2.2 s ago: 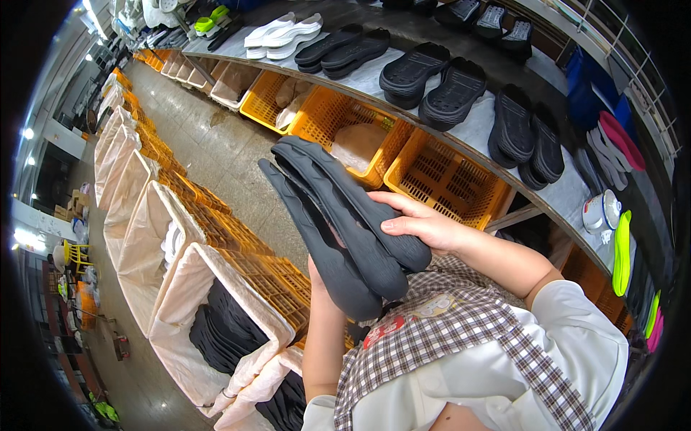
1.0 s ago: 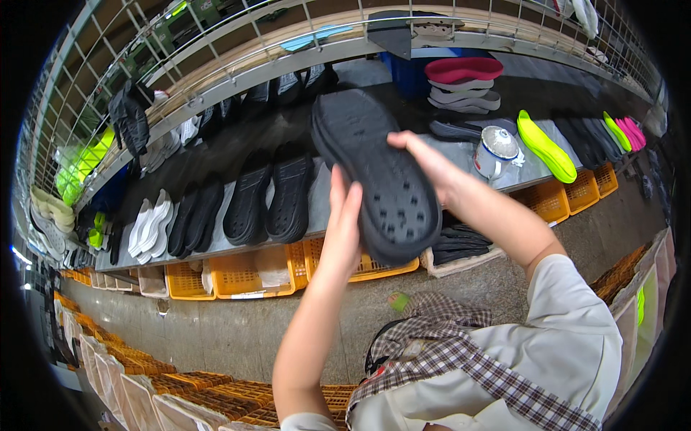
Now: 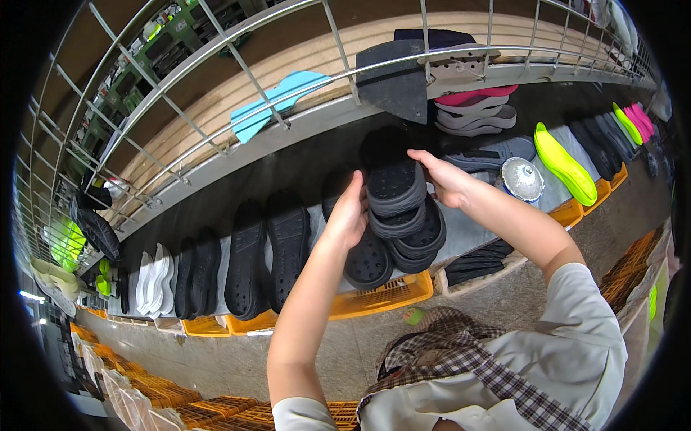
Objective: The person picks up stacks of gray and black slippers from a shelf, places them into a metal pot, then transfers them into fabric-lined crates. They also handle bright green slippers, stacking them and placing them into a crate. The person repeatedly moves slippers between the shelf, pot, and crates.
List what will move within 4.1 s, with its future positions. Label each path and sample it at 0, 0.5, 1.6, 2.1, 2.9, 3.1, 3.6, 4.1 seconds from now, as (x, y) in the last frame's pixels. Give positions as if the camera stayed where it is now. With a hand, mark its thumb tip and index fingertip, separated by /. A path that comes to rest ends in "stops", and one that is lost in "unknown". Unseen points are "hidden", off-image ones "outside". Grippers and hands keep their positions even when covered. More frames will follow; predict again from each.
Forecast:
stack of black slipper soles: (394, 183) (408, 203) hidden hidden (407, 206) stops
stack of black slipper soles: hidden hidden hidden hidden (246, 383) (256, 428) outside outside
left hand: (359, 173)/(374, 176) (385, 193)/(383, 185) (285, 376)/(265, 364) (322, 410)/(311, 408) (247, 407)/(242, 382) outside/(251, 408) outside/(278, 427) outside/(284, 429)
right hand: (406, 150)/(401, 163) (406, 154)/(426, 150) (282, 136)/(292, 131) (323, 92)/(327, 95) (315, 384)/(270, 349) outside/(293, 428) outside outside/(299, 424)

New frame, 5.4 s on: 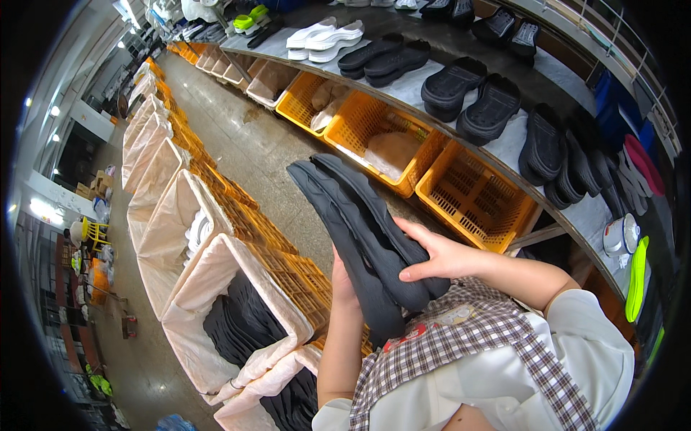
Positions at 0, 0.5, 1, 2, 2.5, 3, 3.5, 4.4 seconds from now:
stack of black slipper soles: (579, 164) (579, 164) (579, 164) (581, 172) (581, 179) (579, 193) (581, 188) (575, 180)
stack of black slipper soles: (365, 246) (389, 236) (459, 185) (531, 142) (534, 142) (530, 150) (532, 153) (540, 148)
left hand: (351, 242)/(360, 222) (376, 228)/(396, 219) (457, 179)/(459, 177) (534, 115)/(520, 121) (538, 119)/(517, 110) (542, 113)/(528, 107) (538, 117)/(519, 106) (546, 112)/(515, 118)
right hand: (402, 276)/(392, 219) (419, 246)/(412, 215) (558, 196)/(564, 177) (604, 150)/(606, 158) (607, 158)/(609, 163) (593, 152)/(594, 155) (600, 151)/(600, 153) (591, 151)/(579, 156)

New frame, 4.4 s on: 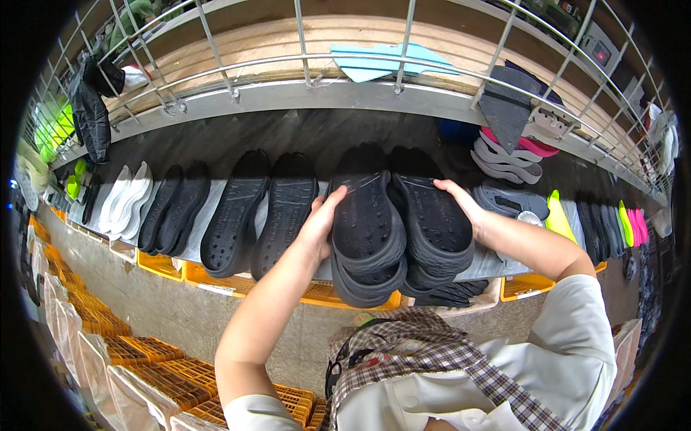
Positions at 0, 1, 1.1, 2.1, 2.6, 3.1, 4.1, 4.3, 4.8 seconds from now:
stack of black slipper soles: (432, 215) (411, 281) (411, 281) (421, 289) (348, 339) outside (114, 354) (92, 335) (73, 314)
stack of black slipper soles: (365, 226) (351, 293) (351, 293) (339, 319) (196, 395) (162, 379) (79, 310) (73, 299) (54, 277)
left hand: (348, 187)/(324, 199) (333, 309)/(315, 262) (333, 306)/(312, 259) (321, 289)/(319, 239) (178, 429)/(176, 419) (187, 425)/(189, 412) (86, 347)/(90, 336) (75, 328)/(79, 318) (56, 295)/(59, 286)
right hand: (437, 180)/(423, 194) (456, 250)/(458, 226) (457, 239)/(459, 213) (436, 256)/(418, 231) (373, 325)/(369, 304) (235, 407)/(241, 410) (86, 306)/(97, 319) (78, 295)/(83, 303) (66, 281)/(70, 287)

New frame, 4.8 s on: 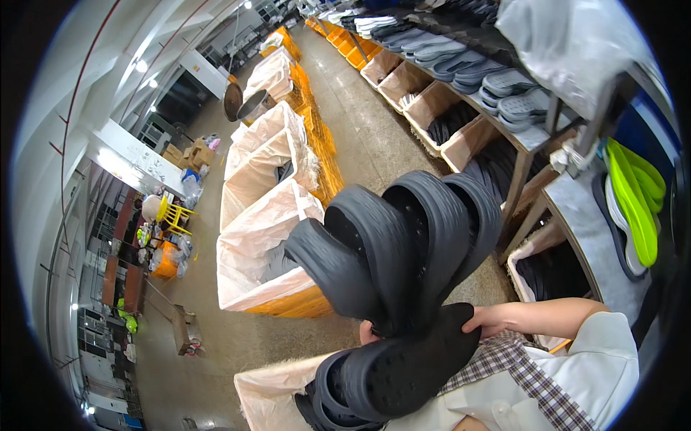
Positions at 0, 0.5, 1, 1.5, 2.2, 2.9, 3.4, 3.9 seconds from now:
stack of black slipper soles: (397, 369) (348, 211) (363, 55) (286, 83) (271, 77) (256, 87) (256, 105) (264, 115)
stack of black slipper soles: (394, 253) (305, 137) (323, 129) (341, 93) (328, 79) (299, 77) (269, 121) (274, 132)
left hand: (379, 313)/(407, 302) (300, 188)/(318, 177) (298, 150)/(309, 152) (313, 111)/(322, 115) (300, 92)/(305, 98) (286, 89)/(289, 96) (276, 114)/(275, 127) (288, 111)/(295, 122)
right hand: (461, 334)/(437, 320) (400, 185)/(391, 188) (387, 67)/(386, 71) (313, 73)/(314, 80) (291, 64)/(288, 71) (271, 75)/(271, 80) (258, 95)/(257, 92) (261, 111)/(257, 111)

